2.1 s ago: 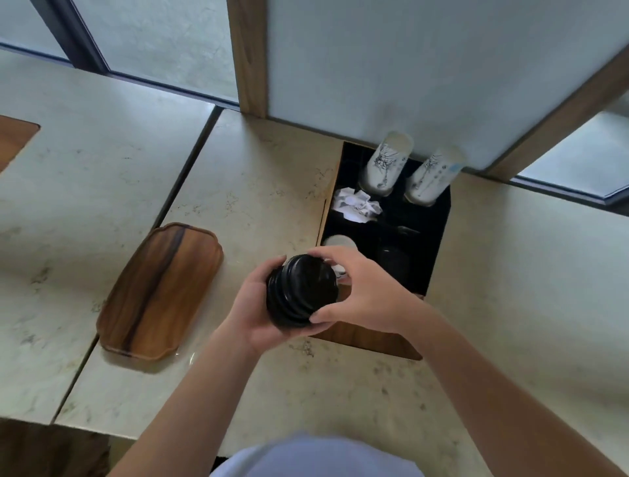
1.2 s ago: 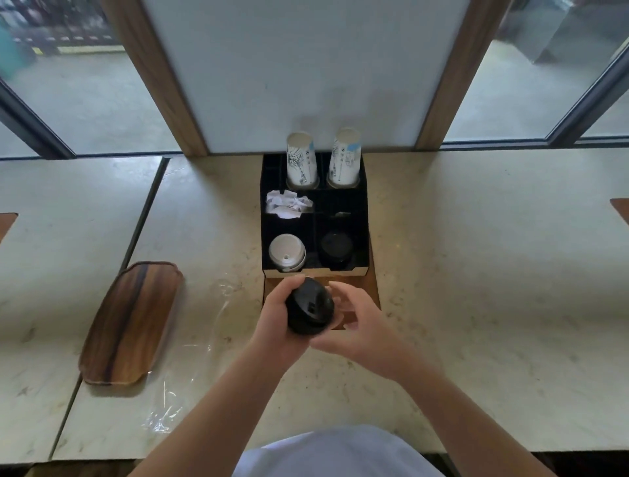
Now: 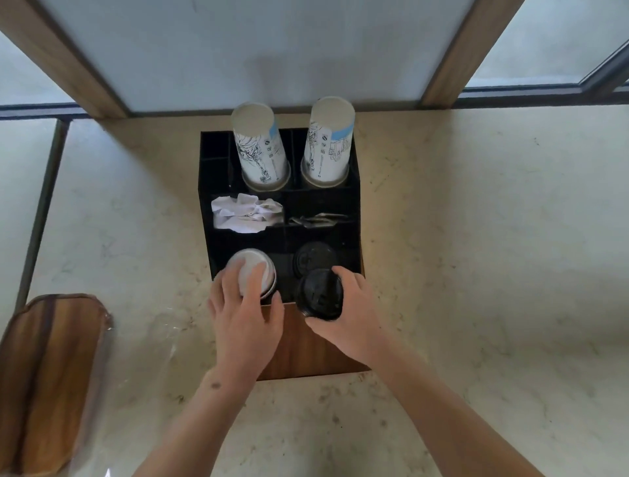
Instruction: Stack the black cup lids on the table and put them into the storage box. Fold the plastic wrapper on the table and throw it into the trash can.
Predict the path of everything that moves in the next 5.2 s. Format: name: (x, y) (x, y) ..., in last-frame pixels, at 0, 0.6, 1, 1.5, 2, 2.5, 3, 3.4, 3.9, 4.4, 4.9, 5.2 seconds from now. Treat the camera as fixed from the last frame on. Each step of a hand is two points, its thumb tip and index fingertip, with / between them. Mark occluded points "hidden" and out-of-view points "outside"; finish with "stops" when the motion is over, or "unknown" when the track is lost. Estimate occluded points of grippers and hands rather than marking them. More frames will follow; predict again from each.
stack of black cup lids: (320, 293) (313, 266) (311, 260) (315, 257) (316, 262) (312, 262) (312, 261) (318, 265) stops
clear plastic wrapper: (143, 398) (143, 398) (143, 398) (143, 398) (143, 398) (143, 398) (143, 398) (143, 398) (166, 408) (166, 411) (279, 399) (310, 383)
left hand: (274, 293)/(260, 268) (288, 274)/(234, 240) (288, 274)/(235, 243) (288, 276)/(238, 245) (289, 276)/(238, 244) (288, 277)/(240, 245) (288, 278)/(242, 245) (188, 376)/(186, 374) outside outside outside outside
right hand: (302, 317)/(330, 266) (301, 286)/(338, 240) (293, 275)/(334, 239) (294, 270)/(334, 242) (321, 289)/(321, 236) (306, 287)/(324, 245) (310, 289)/(325, 234) (247, 339)/(248, 311) (145, 460)/(165, 471) outside/(80, 437) outside (282, 449)/(293, 449)

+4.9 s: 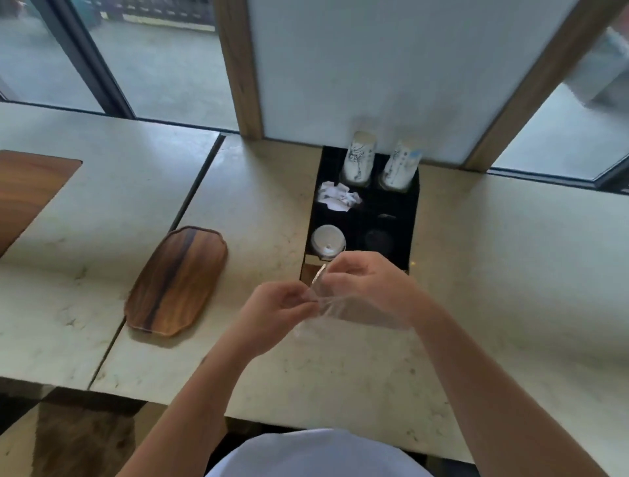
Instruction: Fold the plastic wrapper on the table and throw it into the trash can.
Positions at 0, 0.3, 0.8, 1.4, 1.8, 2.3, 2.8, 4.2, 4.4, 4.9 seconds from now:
clear plastic wrapper: (344, 313) (366, 308) (370, 301) (388, 277) (373, 277) (373, 294) (380, 295) (340, 285) (340, 284) (334, 267)
left hand: (318, 307)/(320, 308) (356, 308)/(349, 308) (358, 267)/(358, 281) (396, 273)/(389, 268) (359, 258)/(363, 266) (359, 293)/(363, 300) (370, 329)/(362, 314) (335, 276)/(338, 279) (332, 275)/(334, 276) (332, 280)/(337, 281)
right hand: (319, 279)/(320, 279) (374, 277)/(378, 284) (401, 262)/(393, 269) (449, 228)/(430, 242) (406, 290)/(409, 299) (410, 299)/(412, 299) (413, 298)/(413, 298) (378, 331)/(379, 350) (375, 330)/(366, 334) (369, 322)/(364, 324)

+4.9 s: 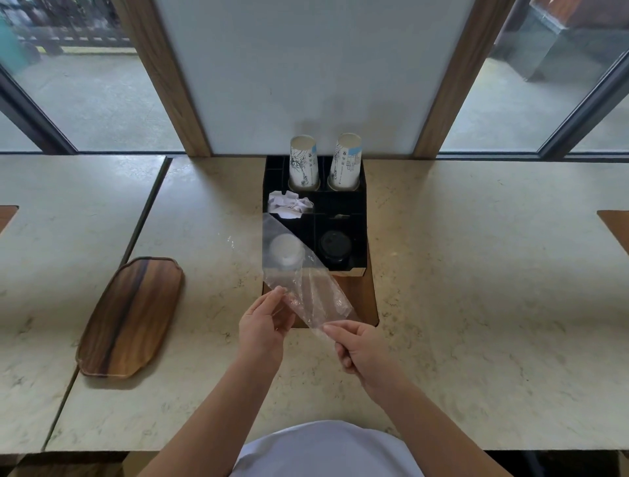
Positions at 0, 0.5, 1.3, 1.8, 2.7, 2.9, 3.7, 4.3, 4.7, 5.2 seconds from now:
clear plastic wrapper: (295, 275) (301, 313) (316, 365) (330, 379) (323, 382) (320, 384) (320, 387) (323, 387) (328, 383) (333, 383)
left hand: (284, 292)/(288, 292) (282, 304)/(283, 303) (309, 314)/(289, 293) (317, 309)/(313, 311) (301, 309)/(303, 314) (294, 317)/(299, 315) (308, 322)/(306, 313) (305, 315)/(305, 319) (299, 315)/(300, 322) (302, 320)/(299, 326)
right hand: (324, 328)/(322, 331) (340, 377)/(352, 379) (334, 318)/(340, 311) (337, 301)/(337, 309) (346, 308)/(345, 312) (347, 317)/(341, 315) (338, 320)/(338, 313) (338, 328)/(344, 324) (349, 314)/(348, 320) (347, 325)/(347, 327)

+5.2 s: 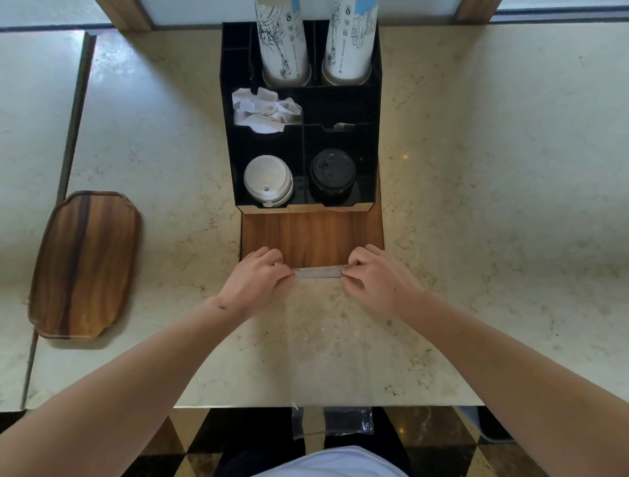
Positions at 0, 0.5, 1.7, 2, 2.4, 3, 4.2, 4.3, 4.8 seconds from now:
clear plastic wrapper: (328, 344) (329, 346) (328, 354) (328, 359) (325, 356) (323, 361) (317, 364) (317, 362) (316, 370)
left hand: (290, 273)/(287, 278) (292, 270)/(294, 271) (294, 287)/(295, 293) (291, 305)/(289, 310) (295, 291)/(299, 289) (297, 309)/(293, 313) (292, 315)/(289, 315) (293, 313)/(293, 306) (289, 332)/(290, 332)
right hand: (346, 277)/(347, 277) (345, 270)/(346, 271) (354, 282)/(356, 289) (356, 304)/(352, 298) (352, 292)/(348, 287) (352, 307)/(351, 311) (344, 319)/(350, 327) (343, 320)/(347, 314) (349, 333)/(350, 338)

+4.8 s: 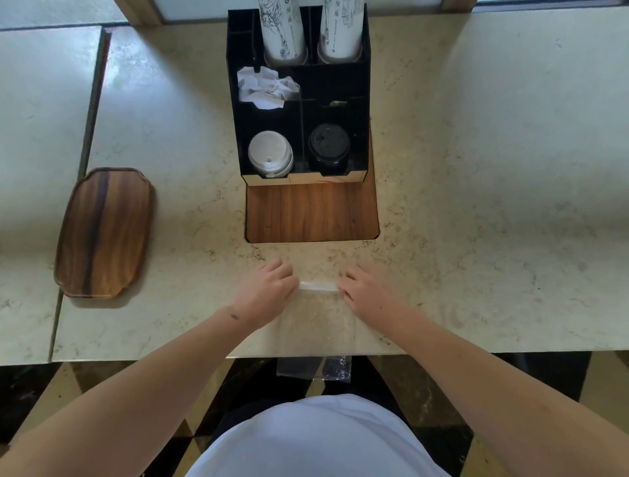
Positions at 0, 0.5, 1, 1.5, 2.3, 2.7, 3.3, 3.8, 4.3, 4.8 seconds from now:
clear plastic wrapper: (316, 323) (319, 324) (323, 328) (322, 329) (318, 337) (319, 335) (322, 327) (321, 329) (323, 327) (323, 324)
left hand: (291, 290)/(292, 290) (300, 284)/(299, 282) (293, 300)/(297, 299) (298, 296)/(296, 291) (287, 330)/(292, 313) (299, 305)/(298, 297) (285, 313)/(289, 313) (295, 308)/(294, 308) (291, 308)/(293, 312) (292, 324)/(292, 322)
right hand: (346, 290)/(347, 294) (341, 286)/(340, 278) (356, 298)/(350, 300) (342, 291)/(342, 290) (349, 330)/(353, 322) (339, 314)/(346, 309) (360, 311)/(355, 314) (340, 310)/(345, 311) (354, 306)/(353, 310) (358, 324)/(352, 309)

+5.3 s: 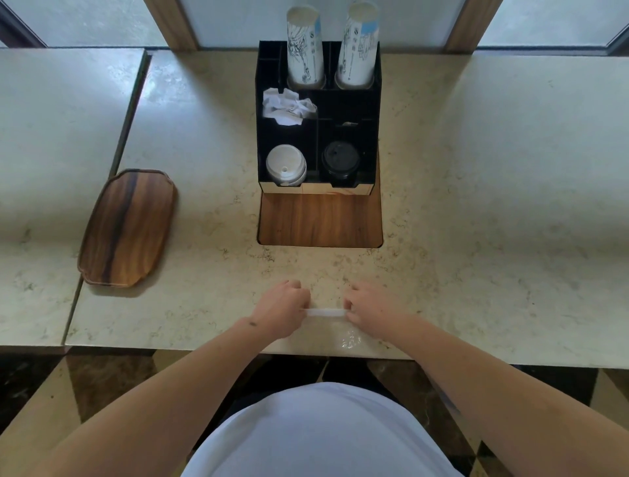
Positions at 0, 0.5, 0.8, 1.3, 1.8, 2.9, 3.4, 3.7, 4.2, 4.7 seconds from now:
clear plastic wrapper: (326, 323) (322, 325) (323, 322) (321, 331) (319, 330) (318, 333) (340, 327) (386, 350) (536, 439) (604, 462)
left hand: (305, 303)/(306, 303) (287, 329)/(295, 322) (303, 306)/(303, 300) (281, 338)/(290, 329) (299, 320)/(300, 312) (301, 329)/(301, 323) (331, 319)/(332, 321) (385, 344)/(377, 348) (521, 410)/(520, 423) (597, 419)/(594, 430)
right hand: (346, 309)/(347, 309) (349, 332)/(349, 326) (347, 316)/(347, 314) (363, 338)/(354, 339) (346, 325)/(343, 323) (326, 336)/(332, 317) (335, 327)/(341, 328) (384, 356)/(379, 366) (553, 460)/(536, 462) outside

